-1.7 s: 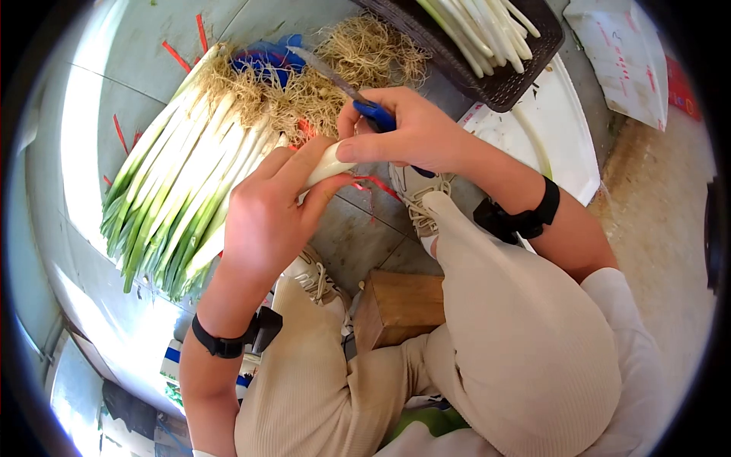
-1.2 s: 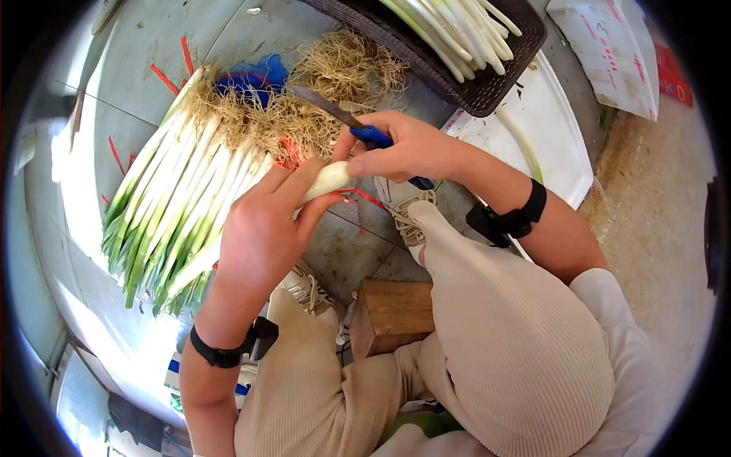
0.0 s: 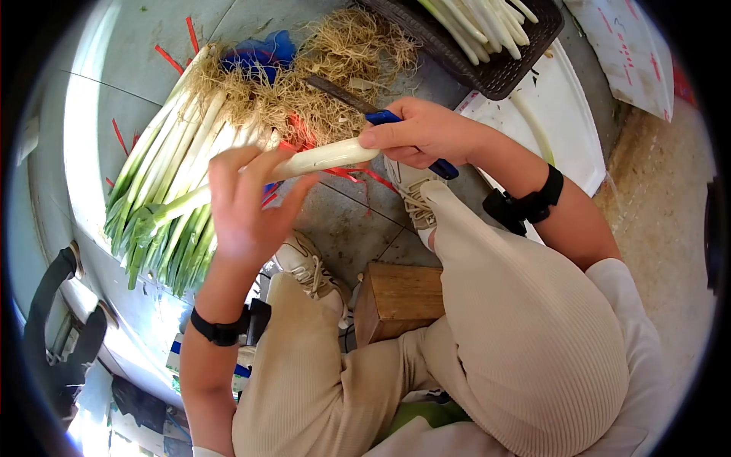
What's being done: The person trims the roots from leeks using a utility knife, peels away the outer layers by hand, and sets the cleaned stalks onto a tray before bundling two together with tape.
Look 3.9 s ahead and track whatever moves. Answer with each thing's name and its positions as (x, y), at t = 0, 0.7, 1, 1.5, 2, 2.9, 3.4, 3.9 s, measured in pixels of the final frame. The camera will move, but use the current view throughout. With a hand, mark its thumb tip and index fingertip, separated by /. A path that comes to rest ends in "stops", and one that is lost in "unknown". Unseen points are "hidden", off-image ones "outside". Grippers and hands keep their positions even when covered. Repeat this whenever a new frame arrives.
thick peeled leek: (283, 169) (272, 184) (270, 184) (266, 187) (264, 199) (270, 196) (271, 197) (170, 151)
slender peeled leek: (536, 129) (536, 129) (536, 129) (536, 129) (536, 129) (556, 149) (619, 138) hidden
blue-handled knife: (377, 115) (414, 132) (549, 151) (577, 143) (572, 148) stops
left hand: (307, 167)/(292, 151) (253, 196)/(246, 176) (260, 202)/(249, 180) (258, 206)/(247, 197) (260, 210)/(249, 201) (263, 225)/(253, 203) (267, 227)/(245, 199) (188, 221)/(133, 193)
right hand: (359, 138)/(388, 151) (389, 158)/(384, 159) (520, 160)/(508, 161) (565, 144)/(575, 139) (572, 147)/(575, 145) (550, 150)/(557, 144) (608, 134)/(611, 123) unknown

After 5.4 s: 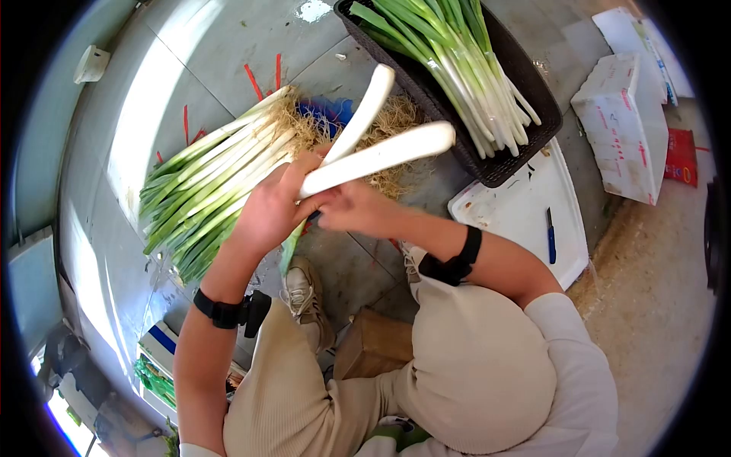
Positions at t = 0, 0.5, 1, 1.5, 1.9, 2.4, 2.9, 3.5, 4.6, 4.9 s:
thick peeled leek: (326, 177) (322, 182) (311, 174) (343, 190) (333, 193) (337, 200) (336, 198) (323, 208) (320, 208) (299, 208)
slender peeled leek: (342, 149) (375, 168) (359, 191) (354, 201) (350, 202) (349, 204) (349, 200) (334, 217) (329, 218) (315, 202)
left hand: (329, 194)/(319, 158) (325, 202)/(314, 175) (321, 198)/(304, 171) (340, 213)/(333, 172) (339, 212)/(330, 173) (346, 217)/(330, 182) (346, 214)/(324, 181) (332, 237)/(323, 206) (313, 228)/(296, 217) (286, 220)/(276, 213)
right hand: (323, 220)/(313, 153) (363, 180)/(350, 147) (378, 184)/(352, 134) (374, 176)/(354, 130) (381, 183)/(356, 129) (385, 176)/(362, 125) (381, 177)/(362, 132) (390, 171)/(364, 142) (429, 171)/(384, 133) (421, 162)/(419, 84)

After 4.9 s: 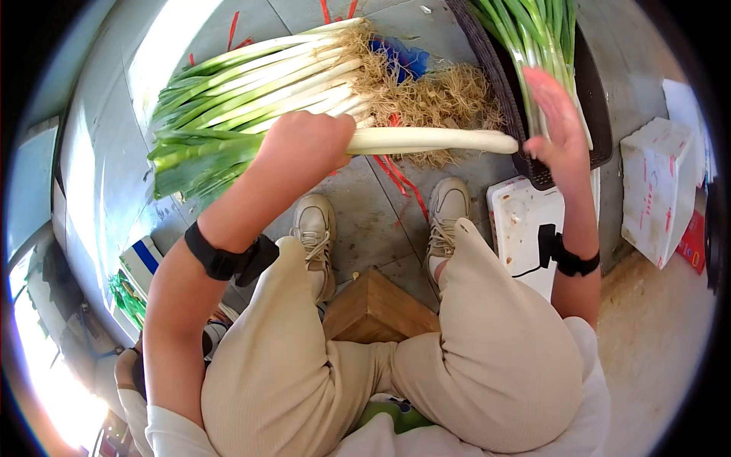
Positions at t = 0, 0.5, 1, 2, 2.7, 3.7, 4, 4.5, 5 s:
thick peeled leek: (360, 142) (376, 129) (353, 59) (452, 91) (481, 137) (478, 144) (486, 141) (470, 120) (491, 132)
slender peeled leek: (383, 140) (361, 105) (340, 74) (439, 73) (469, 121) (469, 127) (478, 123) (463, 100) (484, 117)
left hand: (339, 151)/(331, 139) (346, 125)/(348, 119) (367, 122)/(346, 97) (475, 101)/(459, 97) (413, 176)/(411, 183) (405, 207)/(408, 202) (422, 209)/(414, 201) (475, 155)/(455, 104) (487, 164)/(471, 150)
right hand: (520, 141)/(536, 68) (397, 155)/(401, 129) (393, 140)/(394, 136) (462, 18)/(446, 30) (558, 65)/(542, 61) (551, 65)/(531, 56) (552, 67)/(545, 65) (521, 63)/(513, 48) (536, 88)/(508, 76)

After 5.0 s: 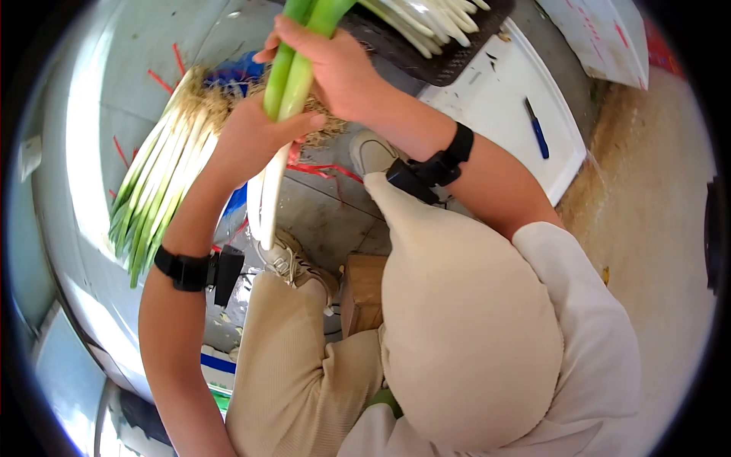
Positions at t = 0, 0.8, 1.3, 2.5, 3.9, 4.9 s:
thick peeled leek: (295, 94) (379, 94) (377, 77) hidden (35, 225) (54, 237)
slender peeled leek: (275, 89) (362, 86) (354, 66) hidden (38, 249) (56, 256)
roll of clear tape: (502, 190) (502, 190) (502, 190) (666, 147) hidden (55, 323)
left hand: (320, 121)/(304, 119) (377, 111)/(367, 82) (382, 93)/(368, 58) unknown
right hand: (286, 19)/(269, 32) (397, 44)/(361, 39) (511, 130)/(499, 123) (651, 137)/(646, 122) unknown

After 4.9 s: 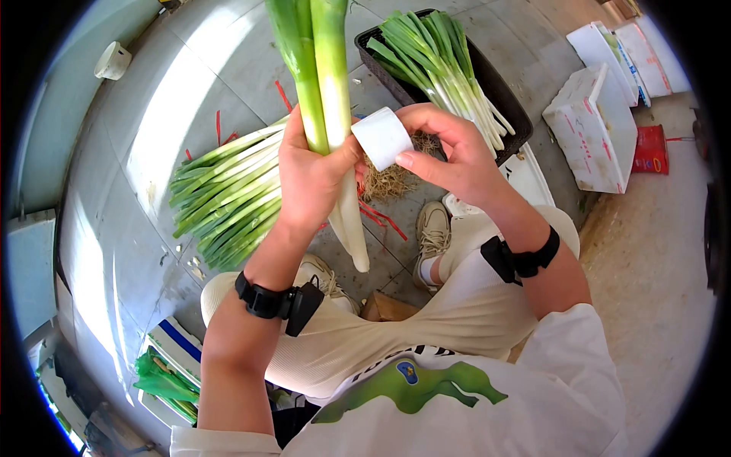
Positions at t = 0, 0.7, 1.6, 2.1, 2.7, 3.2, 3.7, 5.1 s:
thick peeled leek: (337, 117) (343, 118) (366, 124) (373, 129) (370, 130) (380, 136) (385, 139) (368, 123)
slender peeled leek: (315, 123) (320, 125) (342, 126) (350, 129) (348, 130) (359, 135) (363, 137) (345, 119)
roll of clear tape: (382, 138) (380, 143) (404, 158) (409, 162) (407, 160) (414, 170) (419, 174) (439, 144)
left hand: (363, 132)/(340, 98) (359, 131)/(336, 100) (382, 145)/(362, 105) (386, 150)/(367, 106) (384, 145)/(365, 107) (393, 157)/(377, 115) (396, 159)/(381, 117) (390, 142)/(371, 106)
right hand: (400, 158)/(396, 137) (409, 140)/(396, 115) (423, 142)/(426, 138) (429, 130)/(432, 128) (413, 153)/(403, 120) (410, 150)/(411, 147) (415, 118)/(411, 119) (435, 137)/(442, 122)

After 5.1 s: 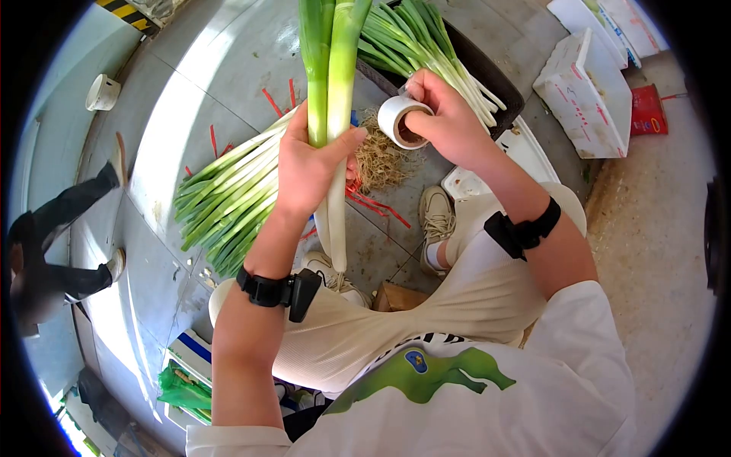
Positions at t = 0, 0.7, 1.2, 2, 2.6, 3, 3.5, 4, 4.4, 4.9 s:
thick peeled leek: (339, 114) (369, 111) (366, 112) (358, 108) (346, 115) (349, 126) (350, 121) (370, 122) (385, 121) (384, 112)
slender peeled leek: (318, 114) (349, 110) (348, 108) (337, 110) (324, 115) (327, 107) (326, 96) (349, 98) (367, 101) (373, 94)
roll of clear tape: (405, 122) (401, 117) (385, 123) (392, 119) (394, 117) (399, 120) (403, 119) (411, 103) (418, 129) (412, 129)
left hand: (362, 129)/(341, 98) (367, 117)/(368, 105) (361, 110)/(370, 108) (358, 107)/(359, 102) (351, 103)/(353, 112) (348, 102)/(358, 117) (346, 91)/(364, 98) (361, 103)/(382, 120) (367, 111)/(391, 157) (365, 107)/(374, 123)
right hand: (408, 117)/(412, 102) (394, 121)/(398, 96) (376, 125)/(377, 106) (389, 128)/(385, 94) (393, 125)/(380, 81) (382, 126)/(375, 77) (386, 93)/(373, 80) (389, 111)/(375, 63) (393, 137)/(352, 78) (385, 121)/(362, 87)

